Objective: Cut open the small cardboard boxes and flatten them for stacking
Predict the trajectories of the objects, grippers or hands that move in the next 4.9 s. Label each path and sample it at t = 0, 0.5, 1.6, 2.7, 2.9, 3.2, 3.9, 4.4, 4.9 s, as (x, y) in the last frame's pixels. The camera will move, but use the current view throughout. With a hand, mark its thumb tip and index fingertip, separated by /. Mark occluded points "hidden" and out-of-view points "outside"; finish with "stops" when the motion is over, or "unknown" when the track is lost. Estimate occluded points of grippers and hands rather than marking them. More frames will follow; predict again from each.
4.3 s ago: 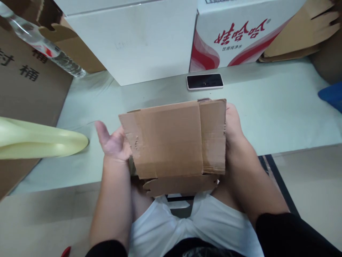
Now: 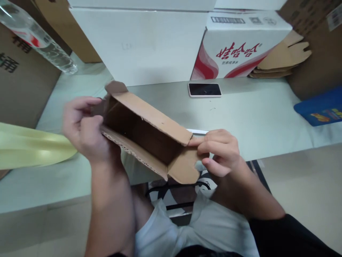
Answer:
small taped cardboard box: (147, 136) (152, 121) (158, 126) (171, 110) (168, 114) (159, 122) (151, 135) (168, 149) (188, 155)
white utility knife: (200, 132) (200, 132) (200, 132) (200, 132) (200, 132) (200, 132) (194, 131) (230, 100) (220, 149)
left hand: (102, 123)/(97, 104) (92, 121)/(77, 103) (126, 117)/(134, 109) unknown
right hand: (200, 162)/(199, 159) (191, 136)/(194, 121) (186, 142)/(178, 129) (193, 153)/(182, 125) (186, 149)/(178, 130) (177, 157)/(170, 141) (192, 132)/(190, 123) (219, 113)/(221, 102) (197, 140)/(198, 147)

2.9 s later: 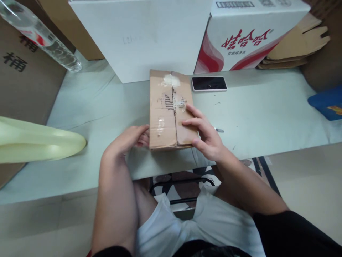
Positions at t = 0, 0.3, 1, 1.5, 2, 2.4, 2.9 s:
small taped cardboard box: (171, 110) (162, 118) (153, 131) (171, 144) (190, 150) stops
white utility knife: (217, 130) (217, 130) (197, 127) (234, 94) (221, 144) (211, 141) (206, 142)
left hand: (148, 120)/(147, 125) (132, 117)/(125, 90) (137, 124)/(136, 108) (152, 123)/(154, 119) (170, 131)/(177, 119) stops
right hand: (189, 143)/(180, 125) (180, 152)/(172, 135) (195, 127)/(193, 118) (223, 106)/(225, 95) (199, 134)/(200, 140) (190, 133)/(185, 138) (191, 134)/(184, 139)

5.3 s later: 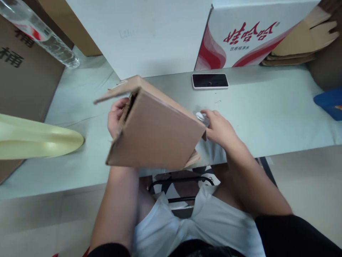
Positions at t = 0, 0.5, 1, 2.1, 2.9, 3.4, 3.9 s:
small taped cardboard box: hidden (150, 109) (176, 97) (178, 102) (175, 120) (154, 105) (157, 121)
right hand: (199, 124)/(199, 113) (200, 127)/(183, 119) (189, 125)/(200, 107) (217, 104)/(209, 98) (223, 110)/(213, 105) (218, 104)/(212, 115) (198, 119)/(204, 113)

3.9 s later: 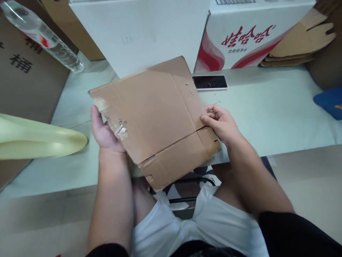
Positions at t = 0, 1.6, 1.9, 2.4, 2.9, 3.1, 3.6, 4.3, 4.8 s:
small taped cardboard box: (158, 121) outside (287, 40) stops
left hand: (99, 102)/(125, 97) (137, 108)/(141, 106) (134, 108)/(138, 106) (131, 110)/(135, 108) (131, 112)/(138, 110) (131, 114)/(138, 111) (134, 112)/(141, 110) (125, 112)/(132, 109) (127, 112)/(132, 110)
right hand: (197, 119)/(203, 113) (341, 40)/(340, 29) (289, 65)/(288, 68) (215, 95)/(212, 81) (211, 92)/(204, 78) (212, 92)/(206, 78) (212, 92)/(206, 76) (209, 85)/(209, 85) (219, 84)/(224, 100)

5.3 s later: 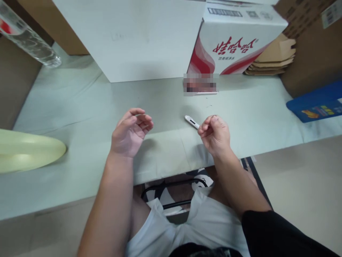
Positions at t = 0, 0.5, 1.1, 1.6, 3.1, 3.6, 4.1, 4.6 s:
small cardboard box with torn patch: (64, 29) (64, 29) (64, 29) (64, 29) (34, 13) (26, 82) (135, 147) (151, 140)
left hand: (140, 116)/(141, 114) (138, 115)/(139, 113) (96, 110)/(108, 113) (67, 115)/(83, 119) (29, 125)/(55, 124) outside/(5, 149) (72, 120)/(97, 115) (105, 119)/(116, 118)
right hand: (208, 113)/(206, 123) (188, 152)/(198, 157) (149, 178)/(138, 166) (158, 176)/(173, 179) (49, 28)/(49, 28) (65, 97)/(70, 109) (194, 162)/(190, 173) (184, 144)/(184, 124)

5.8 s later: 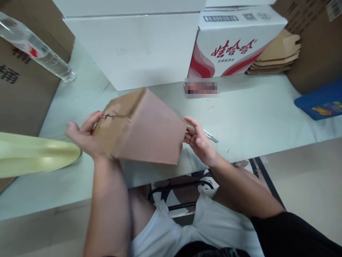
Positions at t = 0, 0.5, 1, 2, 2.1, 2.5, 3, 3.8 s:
small cardboard box with torn patch: (142, 128) (167, 106) (150, 136) (178, 148) (183, 150) (186, 152) (184, 152) (183, 153)
white utility knife: (208, 135) (208, 135) (208, 135) (249, 99) (253, 118) (236, 119) (222, 130) (206, 143)
right hand: (194, 140)/(182, 120) (189, 145)/(181, 121) (177, 161)/(165, 149) (230, 108)/(234, 110) (235, 114)/(245, 117) (230, 111)/(208, 110) unknown

